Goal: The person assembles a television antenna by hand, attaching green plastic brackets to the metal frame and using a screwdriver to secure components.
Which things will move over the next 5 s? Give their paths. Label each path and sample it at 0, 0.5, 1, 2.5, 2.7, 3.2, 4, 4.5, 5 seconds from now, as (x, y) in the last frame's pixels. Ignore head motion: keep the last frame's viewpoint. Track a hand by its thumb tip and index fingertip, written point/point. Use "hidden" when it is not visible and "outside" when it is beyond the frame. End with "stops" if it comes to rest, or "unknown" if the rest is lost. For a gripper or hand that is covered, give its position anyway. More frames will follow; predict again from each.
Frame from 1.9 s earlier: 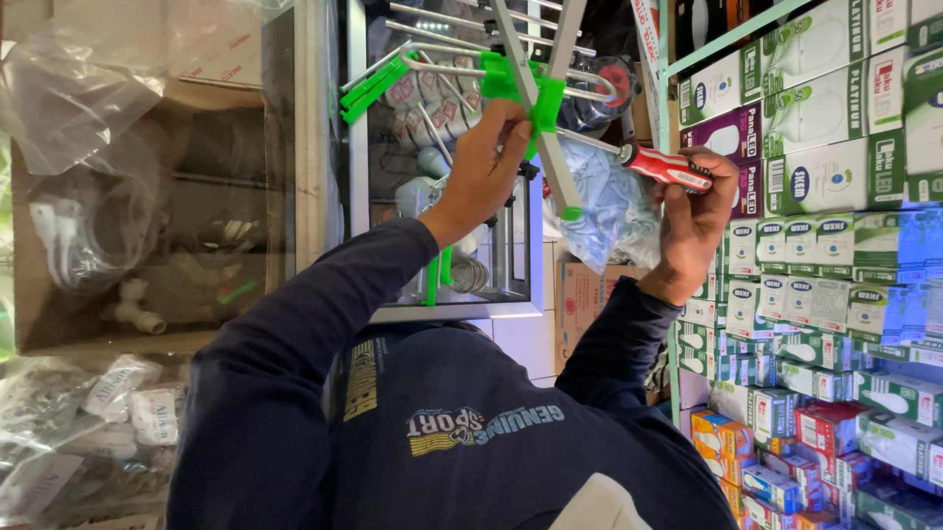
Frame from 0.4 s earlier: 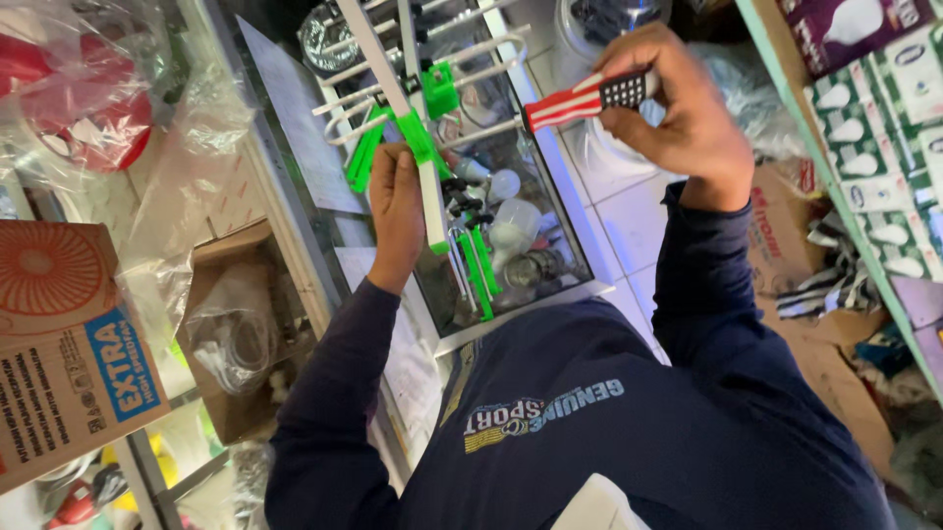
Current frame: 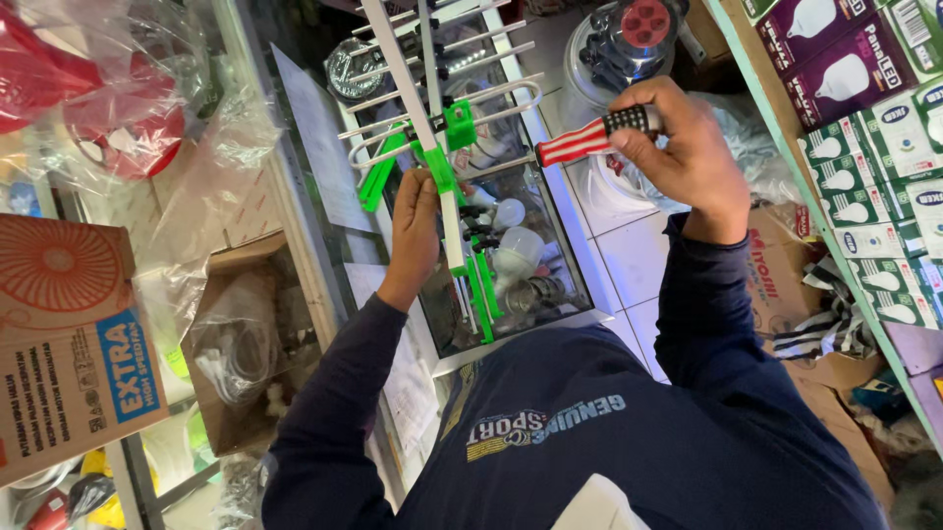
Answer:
right hand: (613, 137)/(625, 111) (608, 146)/(615, 117) (606, 171)/(613, 132) (612, 153)/(617, 121) (613, 144)/(625, 116) (595, 156)/(611, 131) (608, 152)/(624, 122) (597, 168)/(610, 129) (602, 175)/(616, 140)

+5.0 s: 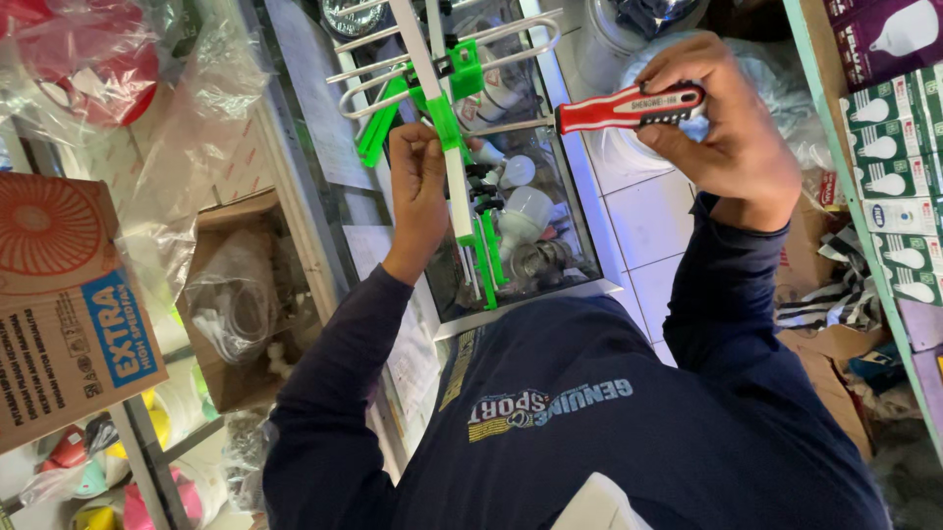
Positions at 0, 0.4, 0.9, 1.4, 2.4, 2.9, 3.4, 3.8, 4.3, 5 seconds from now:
TV antenna with green brackets: (435, 71) (434, 73) (435, 73) (433, 71) (446, 86) (458, 78) (469, 72) (479, 72) (486, 72) (420, 50)
screwdriver with flag-pattern handle: (589, 115) (585, 114) (587, 108) (584, 111) (622, 94) (651, 86) (648, 78) (665, 67) (681, 79) (575, 109)
left hand: (436, 142)/(438, 140) (435, 144)/(436, 141) (438, 143)/(441, 142) (436, 140)/(438, 138) (471, 139)/(471, 136) (491, 130)/(484, 106) (512, 122)/(486, 102) (507, 111)/(495, 98) (498, 124)/(484, 92) (445, 113)/(427, 109)
right hand: (638, 133)/(658, 91) (640, 131)/(654, 85) (629, 118)/(652, 77) (631, 122)/(649, 79) (684, 70)/(677, 50) (687, 93)/(705, 56) (693, 99)/(708, 48) (717, 66)/(723, 36) (752, 70)/(723, 67) (623, 129)/(633, 95)

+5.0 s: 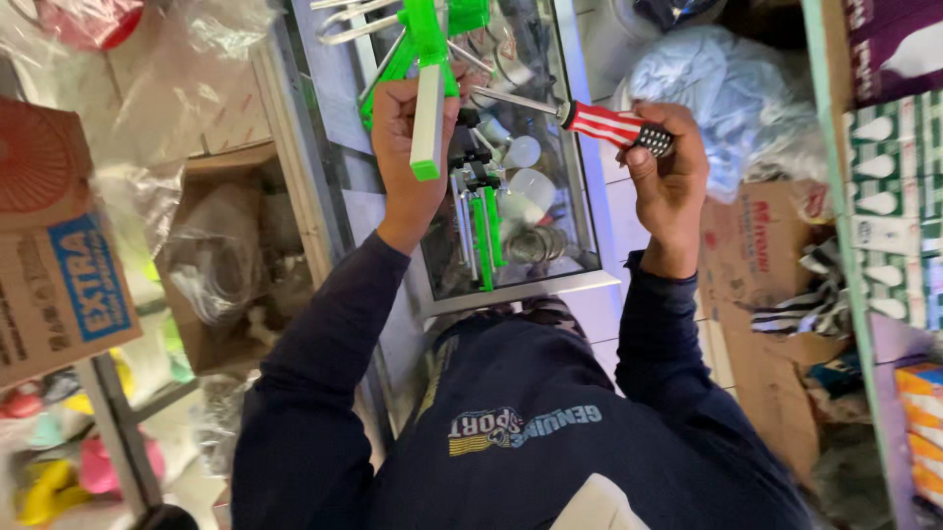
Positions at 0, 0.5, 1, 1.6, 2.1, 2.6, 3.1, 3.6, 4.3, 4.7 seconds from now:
TV antenna with green brackets: (435, 24) (429, 30) (441, 37) (490, 51) (486, 31) (485, 25) (500, 21) (489, 29) stops
screwdriver with flag-pattern handle: (585, 118) (579, 114) (587, 117) (646, 92) (720, 36) (694, 37) (721, 38) (687, 56) (709, 43) (701, 42)
left hand: (451, 99)/(432, 91) (451, 106)/(431, 96) (463, 111)/(445, 101) (504, 114)/(494, 104) (523, 99)/(513, 87) (537, 96)/(549, 73) (526, 94)/(543, 38) (509, 94)/(534, 51) (495, 91)/(527, 51) (497, 88)/(528, 50)
right hand: (631, 148)/(642, 114) (632, 141)/(641, 106) (641, 143)/(648, 110) (738, 78)/(722, 58) outside/(772, 4) (736, 35)/outside (786, 7)/(766, 1) (716, 71)/(738, 13) (764, 28)/outside (756, 30)/outside

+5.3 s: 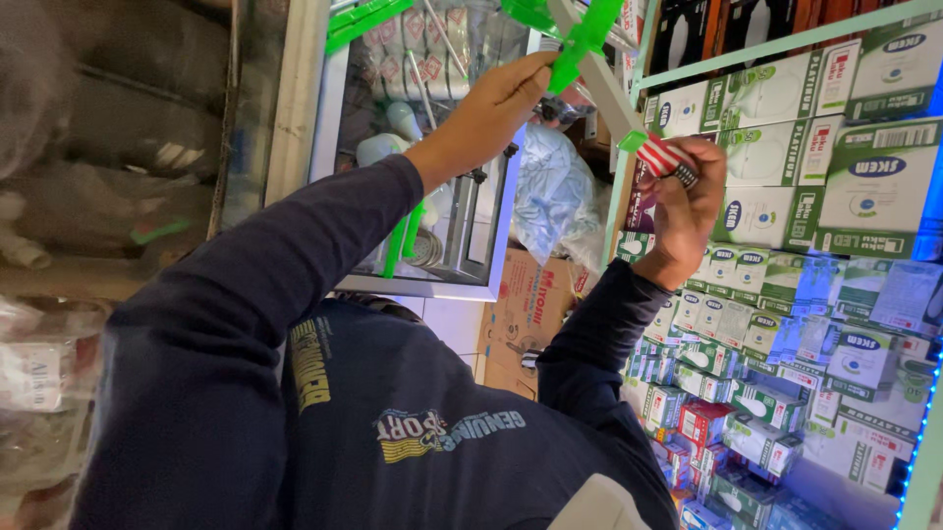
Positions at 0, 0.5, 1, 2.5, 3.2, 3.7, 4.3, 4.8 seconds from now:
TV antenna with green brackets: (569, 22) (565, 25) (565, 23) (559, 22) (568, 28) (556, 36) (545, 31) (546, 23)
screwdriver with flag-pattern handle: (654, 152) (652, 148) (645, 145) (642, 137) (646, 140) (639, 145) (621, 149) (611, 149)
left hand: (547, 74)/(576, 61) (546, 74)/(574, 60) (544, 72)/(572, 56) (541, 84)/(536, 87) (550, 86)/(543, 90) (537, 93)/(533, 90) (515, 106)/(515, 96) (512, 101)/(523, 94)
right hand: (670, 176)/(687, 147) (682, 174)/(696, 149) (694, 154)/(674, 144) (677, 157)/(690, 139) (698, 158)/(698, 139) (697, 159)/(695, 147) (678, 163)/(673, 148) (664, 169)/(658, 155)

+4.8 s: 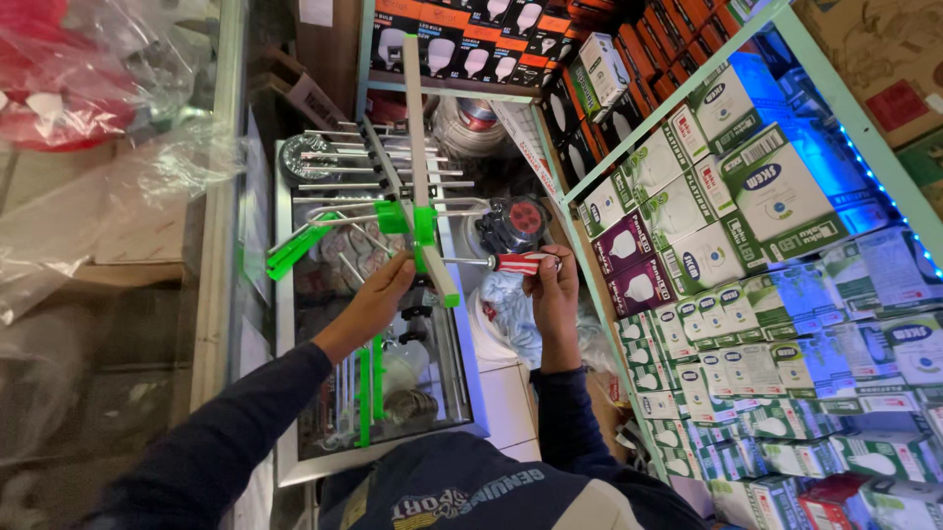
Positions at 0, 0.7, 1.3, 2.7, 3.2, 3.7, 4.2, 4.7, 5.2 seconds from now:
TV antenna with green brackets: (411, 215) (405, 214) (385, 208) stops
screwdriver with flag-pattern handle: (507, 262) (499, 265) (485, 260) stops
left hand: (410, 266)/(422, 258) (398, 265)/(410, 250) (378, 255)/(406, 253) (377, 258)/(403, 250) (376, 259)/(401, 252) (376, 261)/(400, 254) (379, 260)/(402, 258) stops
right hand: (550, 258)/(543, 250) (539, 263)/(534, 253) (521, 267)/(524, 248) (524, 258)/(528, 238) stops

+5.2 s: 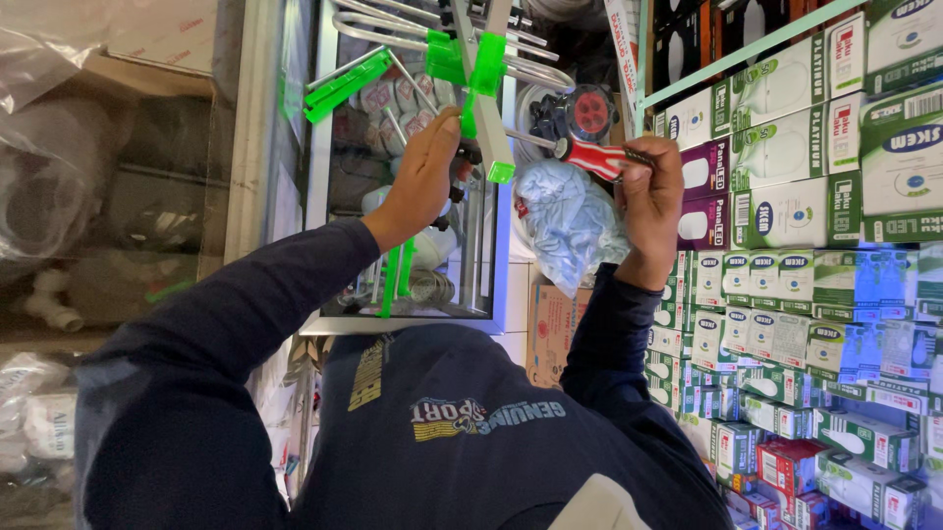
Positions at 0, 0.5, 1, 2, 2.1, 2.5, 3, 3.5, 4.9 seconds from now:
TV antenna with green brackets: (471, 57) (469, 61) (472, 62) (478, 59) (480, 63) (479, 83) (480, 84) (489, 92) (411, 101)
screwdriver with flag-pattern handle: (579, 153) (576, 160) (581, 166) (593, 152) (595, 149) (618, 172) (601, 169) (597, 177) (551, 164)
left hand: (452, 122)/(479, 133) (455, 125)/(479, 133) (457, 125)/(481, 131) (463, 130)/(488, 128) (466, 135)/(491, 131) (474, 145)/(495, 137) (481, 152)/(491, 140) (484, 151)/(492, 135) (404, 168)/(421, 162)
right hand: (630, 160)/(632, 146) (630, 167)/(627, 149) (631, 182)/(638, 160) (635, 178)/(654, 147) (647, 152)/(648, 134) (613, 185)/(623, 160) (618, 186)/(635, 158) (619, 203)/(642, 182) (579, 178)/(580, 150)

